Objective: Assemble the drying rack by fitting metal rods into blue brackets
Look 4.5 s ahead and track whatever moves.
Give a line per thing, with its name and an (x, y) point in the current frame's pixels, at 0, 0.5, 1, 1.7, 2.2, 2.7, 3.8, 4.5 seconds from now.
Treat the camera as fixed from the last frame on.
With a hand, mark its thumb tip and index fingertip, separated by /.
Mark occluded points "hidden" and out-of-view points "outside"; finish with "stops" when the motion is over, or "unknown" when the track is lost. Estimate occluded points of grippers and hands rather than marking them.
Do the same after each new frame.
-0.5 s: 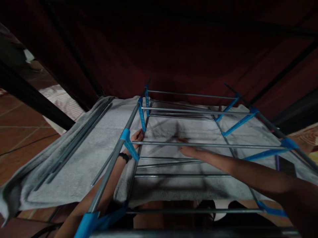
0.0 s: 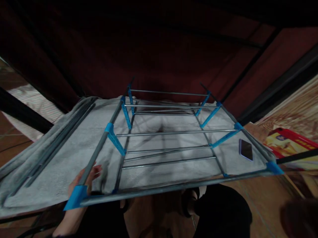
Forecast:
thin grey metal rod: (168, 152) (168, 152) (170, 145) (166, 151) (156, 155) (159, 161) (172, 153) (173, 151)

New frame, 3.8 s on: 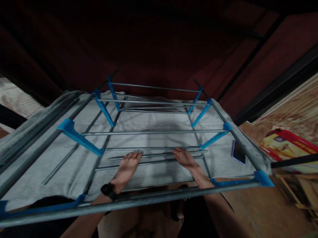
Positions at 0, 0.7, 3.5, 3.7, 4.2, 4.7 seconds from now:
thin grey metal rod: (158, 155) (158, 152) (159, 131) (159, 131) (159, 130) (155, 129)
left hand: (133, 159)/(141, 155) (133, 155)/(137, 153) (113, 130)/(113, 127) (113, 131)/(113, 128) (114, 129)/(114, 128) (115, 128)/(113, 127)
right hand: (175, 155)/(172, 155) (165, 155)/(161, 152) (156, 133)/(153, 131) stops

